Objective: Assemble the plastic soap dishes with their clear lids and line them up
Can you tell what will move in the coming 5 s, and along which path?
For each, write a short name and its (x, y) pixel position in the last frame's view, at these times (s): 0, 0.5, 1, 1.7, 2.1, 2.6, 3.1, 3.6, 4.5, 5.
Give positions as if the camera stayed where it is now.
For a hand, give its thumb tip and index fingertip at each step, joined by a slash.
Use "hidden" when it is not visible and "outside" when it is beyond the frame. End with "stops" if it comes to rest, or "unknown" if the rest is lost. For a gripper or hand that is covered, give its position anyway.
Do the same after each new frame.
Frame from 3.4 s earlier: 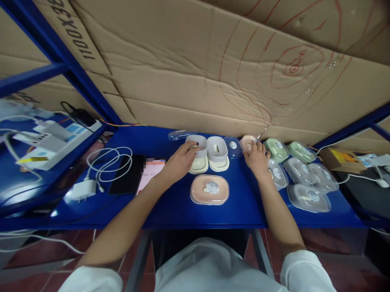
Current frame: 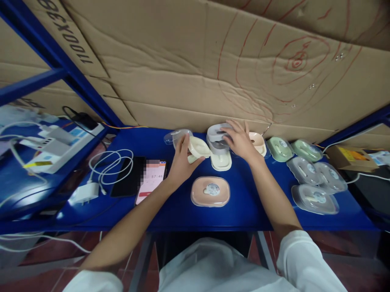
pink soap dish tray: (210, 192) (207, 192) (211, 198) (209, 176) (198, 134) stops
clear soap dish lid: (211, 190) (209, 190) (213, 175) (246, 172) (248, 173) (248, 173) (237, 175) (231, 177) (224, 130) (224, 130)
cream soap dish base: hidden hidden hidden (205, 211) (213, 200) (250, 136) stops
gray soap dish tray: (219, 135) (227, 135) stops
gray soap dish tray: (314, 200) (314, 200) (314, 200) (314, 200) (314, 200) (314, 200) (314, 200) (314, 200) (309, 199) (231, 181)
clear soap dish lid: (316, 198) (316, 198) (316, 198) (316, 198) (316, 198) (316, 198) (316, 198) (316, 198) (311, 196) (231, 177)
left hand: (203, 157)/(188, 133) (197, 157)/(188, 150) (212, 184)/(213, 171) (210, 189)/(210, 185) (194, 146)/(201, 145) (190, 147)/(199, 138) (211, 166)/(216, 160) (213, 170)/(219, 166) (211, 169)/(216, 167) (228, 198)/(234, 186)
right hand: (225, 136)/(219, 131) (207, 202)/(198, 183) (223, 188)/(215, 178) (239, 197)/(240, 182) (221, 216)/(217, 208) (256, 147)/(256, 138) (240, 176)/(236, 170) (233, 187)/(230, 174) (299, 204)/(316, 191) (228, 188)/(229, 173)

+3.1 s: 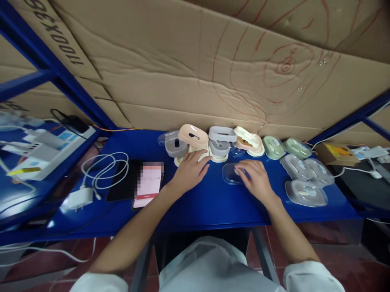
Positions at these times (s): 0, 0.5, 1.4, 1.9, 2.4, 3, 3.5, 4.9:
clear soap dish lid: (234, 174) (228, 175) (220, 131) (220, 131) (220, 131) hidden hidden hidden
gray soap dish tray: (306, 194) (306, 194) (301, 193) (228, 180) (231, 188) (206, 139) (202, 122) (208, 128)
clear soap dish lid: (307, 191) (307, 191) (302, 190) (228, 176) (239, 157) (225, 129) stops
cream soap dish base: hidden hidden hidden hidden hidden (223, 186) (228, 179) (249, 131)
gray soap dish tray: (296, 168) (296, 168) (296, 168) (296, 168) (296, 168) (296, 168) (296, 168) (287, 172)
clear soap dish lid: (297, 165) (297, 165) (297, 165) (297, 165) (297, 165) (297, 165) (297, 165) (287, 170)
left hand: (208, 166)/(213, 160) (210, 170)/(216, 166) (209, 169)/(213, 167) (226, 196)/(231, 184) (225, 204)/(227, 195) (206, 161)/(211, 155) (197, 134)/(202, 129) (226, 182)/(233, 176)
right hand: (236, 174)/(233, 169) (230, 185)/(227, 173) (292, 198)/(307, 185) (226, 186)/(226, 172) (235, 168)/(235, 153) (234, 139)/(226, 123) (217, 197)/(209, 191) (280, 178)/(292, 167)

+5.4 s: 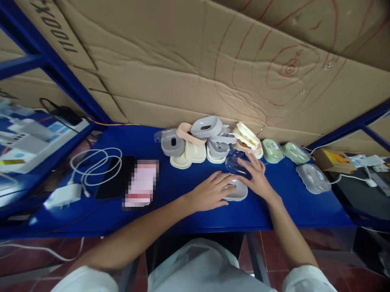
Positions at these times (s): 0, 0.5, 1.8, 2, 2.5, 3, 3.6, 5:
gray soap dish tray: (235, 190) (223, 174) (183, 180) stops
clear soap dish lid: (238, 163) (250, 170) stops
green soap dish tray: (272, 151) (272, 151) (282, 168) (266, 175) (187, 212) (200, 206) (245, 168) (245, 168)
clear soap dish lid: (273, 148) (273, 148) (283, 165) (267, 167) (206, 175) (199, 158) (199, 158) hidden
cream soap dish base: hidden hidden hidden hidden (190, 213) (202, 204) (207, 208) (189, 162)
gray soap dish tray: (313, 178) (313, 178) (313, 178) (313, 178) (313, 178) (313, 178) (313, 178) (273, 206)
clear soap dish lid: (314, 176) (314, 176) (314, 176) (314, 176) (314, 176) (314, 176) (314, 176) (278, 205)
left hand: (226, 203)/(235, 188) (222, 184)/(225, 178) (187, 199)/(190, 189) (215, 215)/(209, 188) (197, 226)/(197, 207) (212, 222)/(208, 196) (219, 220)/(207, 190) (248, 245)/(235, 200)
right hand: (237, 176)/(237, 161) (229, 191)/(231, 177) (275, 173)/(289, 168) unknown

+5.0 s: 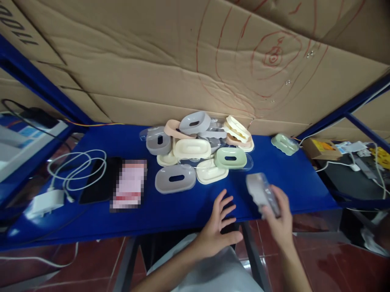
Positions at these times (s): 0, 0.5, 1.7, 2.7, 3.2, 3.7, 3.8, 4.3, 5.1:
gray soap dish tray: (262, 195) (204, 213) (200, 149) (199, 168) (206, 162) (204, 169) (202, 172) (203, 169) (129, 138)
clear soap dish lid: (268, 194) (229, 158) hidden (238, 158) stops
cream soap dish base: hidden (205, 209) (189, 201) (207, 161) (180, 122) (138, 132) (127, 129) (123, 117) (260, 146)
left hand: (238, 234)/(226, 193) (199, 223)/(199, 191) (190, 213)/(176, 183) (206, 192)/(216, 181) (204, 185)/(213, 176) (208, 181)/(212, 174) (209, 183)/(213, 175) (207, 183)/(212, 178) (134, 140)/(130, 146)
right hand: (259, 206)/(267, 187) (227, 172)/(227, 155) (210, 162)/(204, 156) (217, 168)/(208, 156) (185, 128)/(186, 117) (143, 143)/(139, 128) (131, 140)/(134, 129) (144, 115)/(136, 114) (270, 145)/(271, 141)

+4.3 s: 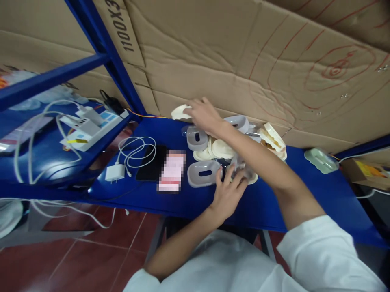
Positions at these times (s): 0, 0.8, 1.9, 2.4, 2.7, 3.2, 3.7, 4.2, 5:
gray soap dish tray: (242, 170) (178, 131) (173, 131) (173, 131) (173, 131) (162, 128) stops
cream soap dish base: (182, 113) (295, 158) stops
green soap dish tray: (321, 161) (323, 161) (205, 197) (159, 193) (162, 188) (157, 192) (156, 184) (164, 151) (192, 125)
clear soap dish lid: (322, 159) (324, 159) (205, 188) (175, 128) (173, 126) (164, 124) stops
cream soap dish base: hidden hidden hidden (164, 189) (167, 186) (162, 189) (164, 178) (165, 168) (189, 148)
left hand: (241, 184)/(246, 180) (181, 133)/(176, 137) (208, 209)/(198, 184) (161, 203)/(154, 173) (168, 200)/(157, 171) (160, 205)/(145, 171) (159, 187)/(153, 168) (163, 168)/(160, 157) (191, 172)/(167, 150)
right hand: (197, 113)/(189, 112) (305, 159)/(306, 156) (223, 208)/(215, 183) (176, 133)/(176, 122) (170, 133)/(176, 124) (158, 127)/(167, 121) (158, 184)/(146, 171) (179, 146)/(172, 143) (205, 157)/(194, 152)

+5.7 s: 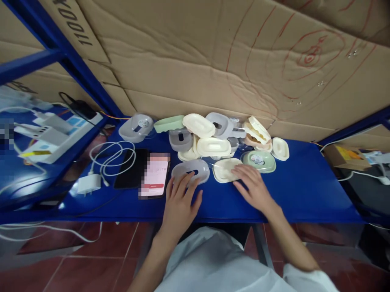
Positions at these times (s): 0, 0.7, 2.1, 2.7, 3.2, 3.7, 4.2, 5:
gray soap dish tray: (190, 172) (225, 186) (215, 194) (217, 193) (216, 196) (223, 199) (308, 174) (304, 154)
cream soap dish base: (227, 170) (226, 188) (215, 194) hidden hidden hidden hidden hidden
green soap dish tray: (259, 161) (259, 161) (259, 161) (259, 161) (259, 161) (259, 161) (259, 161) (252, 179)
clear soap dish lid: hidden (223, 163) (230, 175) (216, 190) (217, 193) (223, 196) (309, 172) (305, 151)
clear soap dish lid: (258, 159) (258, 159) (258, 159) (258, 159) (258, 159) (258, 159) (258, 159) (212, 182)
left hand: (199, 191)/(203, 179) (222, 202)/(233, 198) (207, 205)/(204, 186) (208, 206)/(207, 185) (208, 207)/(206, 187) (209, 209)/(208, 187) (206, 201)/(210, 191) (218, 203)/(225, 190)
right hand: (234, 183)/(227, 171) (232, 204)/(229, 188) (237, 191)/(236, 179) (223, 207)/(218, 193) (224, 210)/(216, 198) (230, 214)/(227, 199) (301, 179)/(316, 172) (256, 196)/(250, 188)

